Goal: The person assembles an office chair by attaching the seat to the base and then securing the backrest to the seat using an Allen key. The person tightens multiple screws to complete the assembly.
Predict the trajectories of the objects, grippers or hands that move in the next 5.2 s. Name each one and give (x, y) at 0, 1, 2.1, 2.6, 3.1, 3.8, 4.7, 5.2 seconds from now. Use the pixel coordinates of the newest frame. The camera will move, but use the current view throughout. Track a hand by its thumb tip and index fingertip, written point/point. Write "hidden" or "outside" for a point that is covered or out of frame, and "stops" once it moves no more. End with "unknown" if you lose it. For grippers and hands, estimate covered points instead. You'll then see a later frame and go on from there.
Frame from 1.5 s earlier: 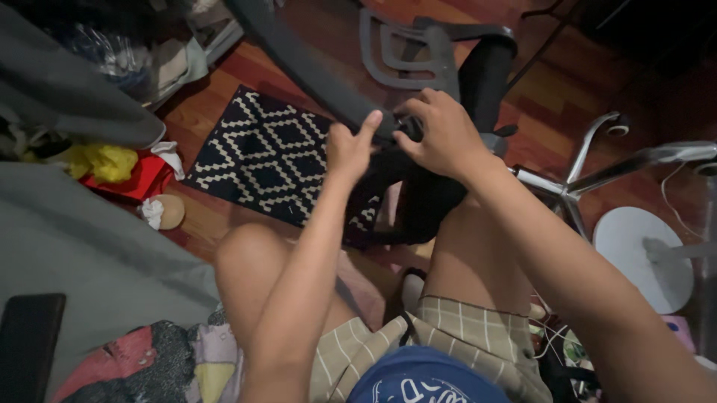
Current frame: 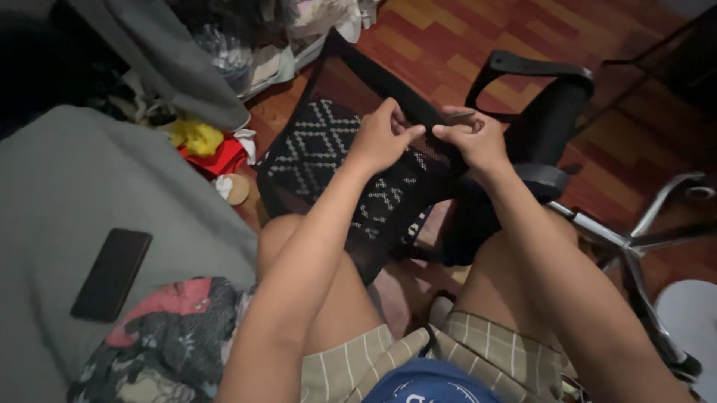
black mesh chair backrest: (358, 151) (361, 146) (331, 69) (376, 52) (436, 58) (424, 60) (400, 65) (406, 66)
silver Allen key: (462, 114) hidden (393, 117) (446, 128) (479, 151) (469, 154) stops
left hand: (422, 127)/(398, 122) (396, 87)/(379, 123) (317, 89)/(317, 87) (385, 108)/(383, 98) (425, 116)/(423, 107) (413, 87)/(396, 92) (388, 86)/(380, 81) (394, 86)/(383, 82)
right hand: (439, 131)/(443, 111) (421, 146)/(431, 118) (411, 145)/(387, 104) (445, 146)/(435, 121) (451, 167)/(465, 136) (454, 181)/(473, 144) (468, 171)/(478, 138) (500, 136)/(505, 135)

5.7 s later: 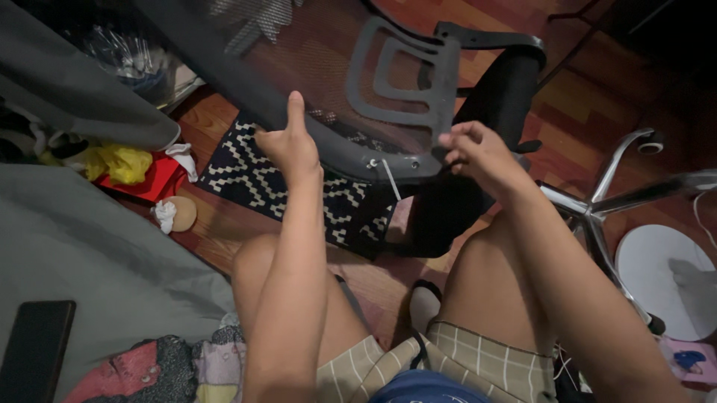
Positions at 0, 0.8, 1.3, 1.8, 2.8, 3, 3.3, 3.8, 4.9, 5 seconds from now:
black mesh chair backrest: (303, 69) (295, 68) (293, 69) (299, 139) (286, 166) stops
left hand: (294, 93)/(282, 88) (283, 95)/(277, 104) (284, 95)/(278, 107) (270, 87)/(266, 94) (255, 94)/(265, 100) (266, 95)/(261, 118) (323, 102)/(303, 91) (327, 96)/(307, 84) (335, 107)/(317, 101) (335, 106)/(321, 98)
right hand: (442, 141)/(451, 135) (418, 149)/(418, 157) (415, 141)/(416, 145) (417, 92)/(416, 115) (349, 104)/(362, 86) (344, 99)/(359, 85) (344, 91)/(352, 81) (352, 86)/(354, 87) (356, 100)/(358, 89) (356, 100)/(357, 90)

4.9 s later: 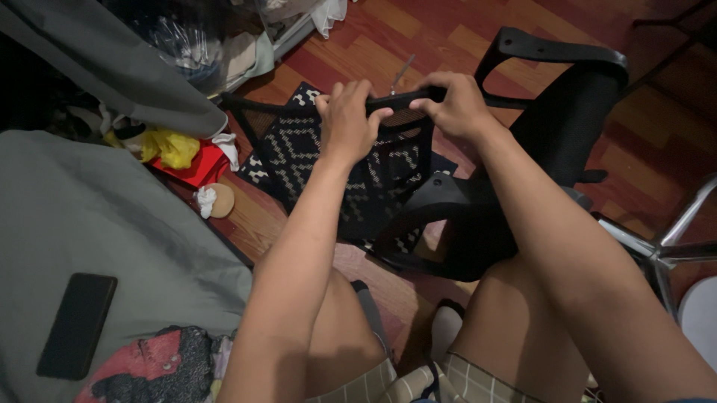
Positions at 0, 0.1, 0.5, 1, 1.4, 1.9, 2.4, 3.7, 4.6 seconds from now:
black mesh chair backrest: (338, 166) (339, 166) (332, 169) (328, 173) (324, 179) (313, 188) (294, 206) (386, 72) (367, 74)
silver Allen key: (403, 69) (403, 69) (403, 69) (408, 96) (407, 118) (400, 141) (379, 167) (518, 145) (450, 140)
silver screw: (392, 92) (392, 92) (392, 92) (399, 111) (402, 132) (397, 153) hidden (510, 158) (457, 157)
left hand: (391, 111)/(373, 103) (391, 110)/(377, 101) (390, 121)/(380, 104) (402, 131)/(391, 119) (397, 152)/(390, 133) (396, 161)/(381, 152) (338, 183)/(320, 203) (419, 128)/(414, 114) (408, 135)/(400, 125)
right hand: (413, 105)/(415, 93) (412, 104)/(414, 95) (408, 108)/(411, 97) (408, 88)/(411, 87) (404, 109)/(406, 114) (406, 131)/(397, 134) (385, 158)/(378, 163) (519, 146)/(503, 133) (459, 142)/(449, 127)

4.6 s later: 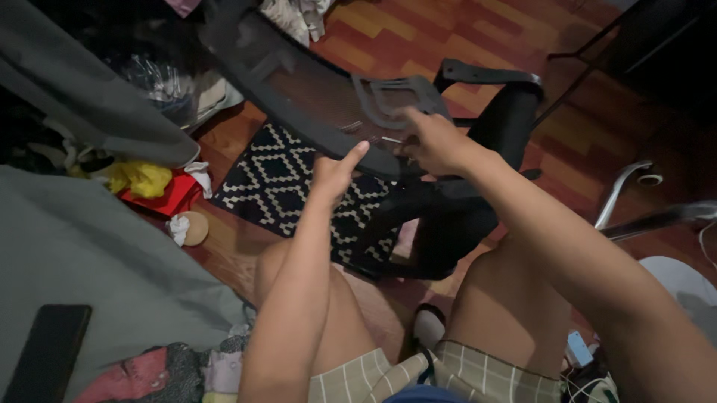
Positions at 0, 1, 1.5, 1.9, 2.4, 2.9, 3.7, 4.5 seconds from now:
silver Allen key: (393, 140) (421, 143) (400, 139) (421, 155) (429, 149) stops
silver screw: (399, 152) (414, 155) (415, 163) (415, 161) (420, 161) hidden hidden hidden
left hand: (364, 145)/(357, 139) (363, 142)/(358, 139) (369, 145)/(365, 144) (368, 142)/(363, 140) (371, 143)/(367, 141) (373, 143)/(371, 147) (374, 145)/(366, 140) (373, 145)/(366, 144)
right hand: (406, 148)/(398, 136) (431, 147)/(425, 140) (413, 152)/(403, 138) (431, 172)/(411, 158) (438, 155)/(428, 145) (420, 160)/(425, 158) (413, 163)/(416, 154) (417, 166)/(427, 160)

